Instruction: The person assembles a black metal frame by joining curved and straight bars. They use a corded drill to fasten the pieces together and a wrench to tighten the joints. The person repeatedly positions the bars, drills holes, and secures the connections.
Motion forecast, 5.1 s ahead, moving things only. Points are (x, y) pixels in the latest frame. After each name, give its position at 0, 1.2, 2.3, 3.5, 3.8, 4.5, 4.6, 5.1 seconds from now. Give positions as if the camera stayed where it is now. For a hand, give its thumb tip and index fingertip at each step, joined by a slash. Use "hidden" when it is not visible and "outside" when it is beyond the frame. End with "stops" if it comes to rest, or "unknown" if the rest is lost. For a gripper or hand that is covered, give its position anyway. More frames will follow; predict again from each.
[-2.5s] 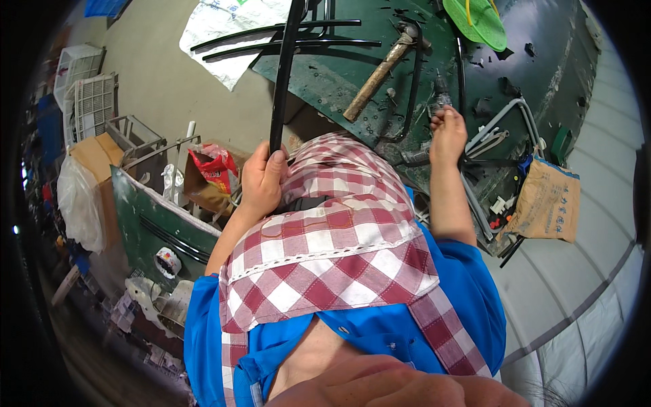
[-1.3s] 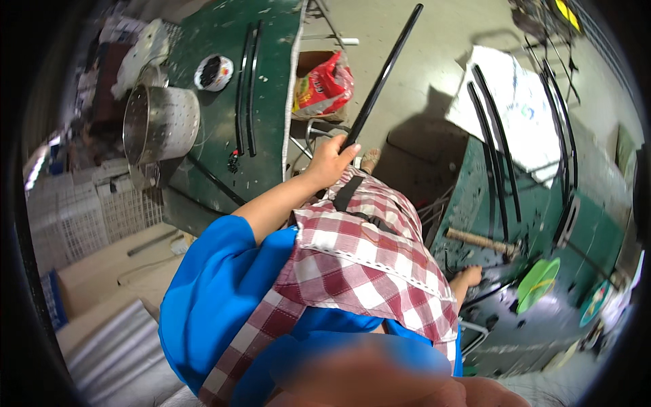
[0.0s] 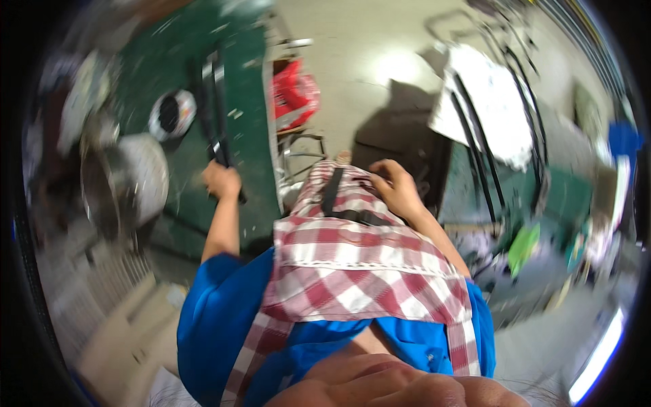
black metal frame with crossbar: (503, 142) (491, 128) (436, 110) (503, 198) (498, 213) (377, 187) (368, 191) (343, 200)
curved black metal side bar: hidden (530, 113) (504, 97) hidden hidden (427, 183) (426, 182) (402, 214)
corded electric drill: (456, 276) (456, 276) (456, 276) (456, 276) (456, 276) (459, 295) (461, 292) (466, 285)
left hand: (222, 170)/(210, 162) (306, 172)/(308, 160) (382, 97)/(378, 107) (418, 194)/(402, 187) (450, 212)/(427, 214) (391, 295)/(390, 306) (390, 284)/(385, 297) (337, 178)/(340, 164)
right hand: (371, 178)/(371, 171) (468, 171)/(475, 172) (408, 174)/(421, 169) (434, 280)/(435, 283) (418, 285)/(418, 289) (438, 315)/(430, 310) (438, 313)/(432, 309) (454, 315)/(448, 300)

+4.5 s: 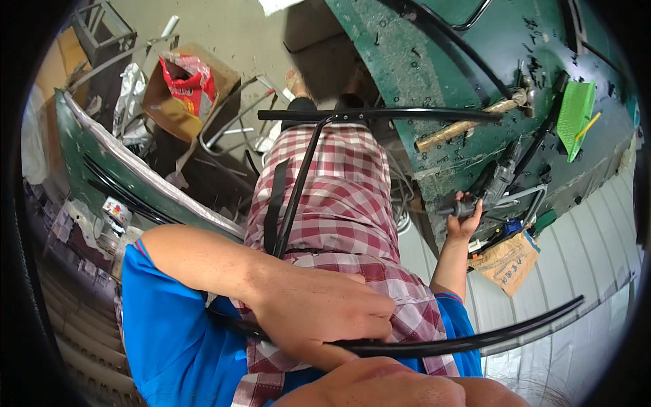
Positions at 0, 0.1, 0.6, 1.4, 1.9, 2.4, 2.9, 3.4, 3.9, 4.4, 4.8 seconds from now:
black metal frame with crossbar: (295, 198) (294, 193) (271, 218) (269, 212) (274, 218) (272, 217) (274, 219) (274, 225) stops
corded electric drill: (495, 185) (496, 179) (499, 181) (386, 185) (384, 172) (380, 171) (370, 154) (364, 142) (360, 139) (355, 143) (352, 143)
left hand: (351, 365)/(373, 339) (342, 365)/(361, 340) (287, 121)/(280, 102) (296, 89)/(275, 82) (293, 98)/(271, 92) (292, 98)/(270, 92) (296, 99)/(274, 91) (297, 102)/(275, 96) stops
right hand: (480, 200)/(469, 196) (479, 198)/(472, 193) (495, 205)/(485, 186) (394, 249)/(407, 231) (380, 241)/(406, 216) (376, 239)/(406, 210) (397, 225)/(395, 203) (400, 225)/(391, 203) stops

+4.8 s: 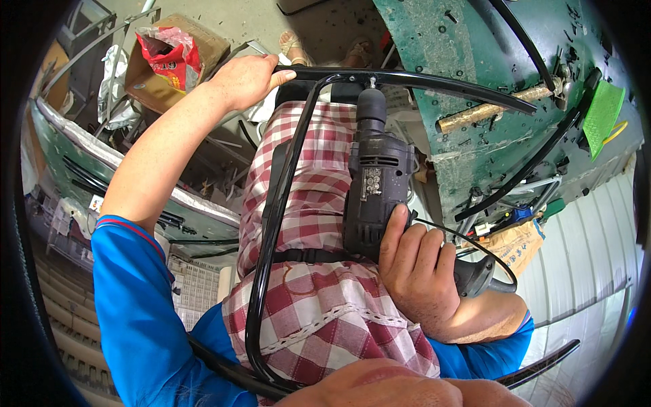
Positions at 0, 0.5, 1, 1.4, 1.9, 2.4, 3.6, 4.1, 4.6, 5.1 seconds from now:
black metal frame with crossbar: (273, 219) (274, 221) (275, 220) (275, 219) (272, 218) (274, 223) (286, 222) (288, 222) (316, 235) (319, 231)
corded electric drill: (378, 183) (378, 183) (378, 183) (377, 184) (380, 184) (417, 203) (392, 190) (393, 190) (403, 189) (397, 185)
right hand: (414, 236)/(408, 210) (410, 237)/(405, 210) (413, 240)/(408, 210) (411, 241)/(406, 212) (415, 239)/(410, 209) (425, 250)/(451, 220) (414, 239)/(430, 202) (412, 243)/(429, 202) (410, 249)/(434, 209) (406, 242)/(428, 205)

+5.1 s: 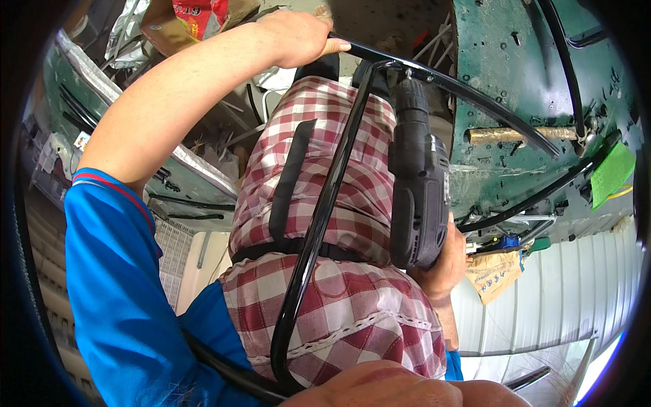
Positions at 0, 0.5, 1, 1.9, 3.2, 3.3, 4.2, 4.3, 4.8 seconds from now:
black metal frame with crossbar: (321, 214) (318, 217) (314, 214) (309, 214) (308, 215) (308, 215) (309, 218) (299, 208) (294, 211)
curved black metal side bar: (439, 79) (453, 92) (451, 91) (448, 90) (449, 87) (448, 87) (450, 101) (446, 87) (459, 88)
corded electric drill: (418, 185) (401, 188) (401, 186) (397, 185) (396, 181) (396, 181) (423, 218) (425, 231) (517, 223)
left hand: (348, 47)/(318, 30) (351, 59)/(323, 39) (351, 56)/(324, 37) (310, 57)/(314, 40) (303, 58)/(311, 40) (303, 58)/(311, 40) (326, 48)/(327, 36) (326, 48)/(320, 33) (345, 68)/(323, 45)
right hand: (412, 245)/(447, 213) (422, 248)/(426, 221) (425, 248)/(425, 217) (421, 247)/(420, 218) (418, 242)/(416, 215) (418, 241)/(416, 215) (456, 277)/(464, 247) (452, 288)/(469, 261) (494, 252)/(499, 235)

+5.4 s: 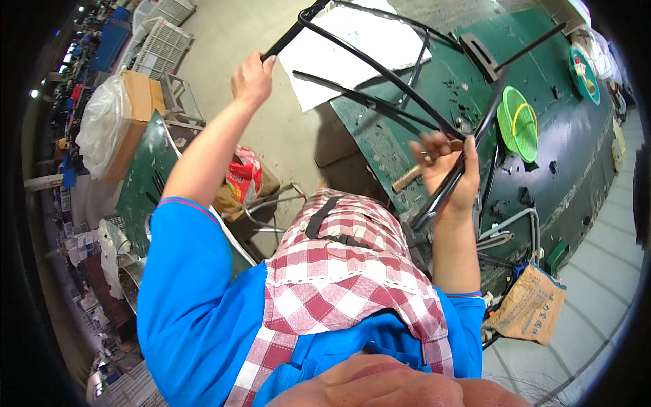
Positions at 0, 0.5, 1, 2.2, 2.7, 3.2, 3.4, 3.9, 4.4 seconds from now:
black metal frame with crossbar: (392, 79) (402, 138) (480, 214) (490, 191) stops
curved black metal side bar: (295, 31) (307, 48) (304, 61) (362, 101) (353, 86) (355, 74) (346, 49) (371, 92) (348, 101)
silver pliers wrench: (494, 240) (494, 240) (494, 240) (494, 240) (494, 240) (494, 240) (494, 240) (496, 238) (516, 221)
left hand: (277, 59)/(264, 63) (288, 106)/(299, 117) (278, 121)/(285, 130) (309, 173)/(316, 190) (317, 162)/(327, 182) (325, 165)/(327, 169) (323, 145)/(324, 159) (320, 168)/(320, 175) (303, 145)/(322, 181)
right hand: (476, 143)/(450, 130) (484, 188)/(482, 186) (512, 207)/(499, 215) (379, 168)/(388, 141) (426, 187)/(444, 176) (462, 224)/(468, 224) (483, 245)/(487, 247) (485, 237)/(499, 249) (513, 222)/(512, 216)

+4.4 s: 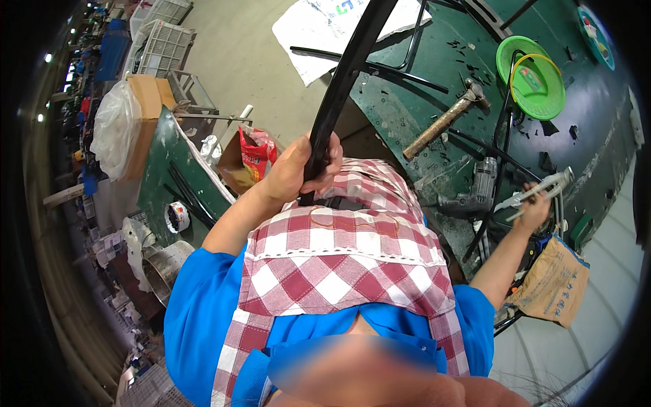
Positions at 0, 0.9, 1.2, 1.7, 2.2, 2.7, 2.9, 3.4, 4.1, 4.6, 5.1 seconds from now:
curved black metal side bar: (346, 76) (389, 111) (354, 85) (317, 80) (329, 80) (309, 90) (300, 98) (312, 102) (335, 110) (203, 139) (250, 106)
silver pliers wrench: (539, 193) (337, 116) (367, 117) (340, 149) (333, 156) (352, 128) (345, 146) (335, 154) (359, 149) (509, 105) (443, 119)
left hand: (302, 129)/(329, 163) (322, 178)/(342, 175) (316, 172)/(310, 130) (288, 162)/(277, 120) (291, 167)/(282, 127) (294, 168)/(270, 126) (285, 165)/(261, 127) (283, 169)/(268, 133) (320, 190)/(321, 168) (250, 171)/(253, 166) (259, 149)/(274, 147)
right hand: (536, 193)/(535, 187) (365, 152)/(357, 143) (384, 161)/(374, 152) (382, 191)/(373, 191) (373, 183)/(358, 180) (373, 170)/(362, 171) (365, 183)/(358, 186) (349, 181)/(348, 175) (376, 148)/(358, 121) (514, 126)/(506, 106) (446, 130)/(452, 115)

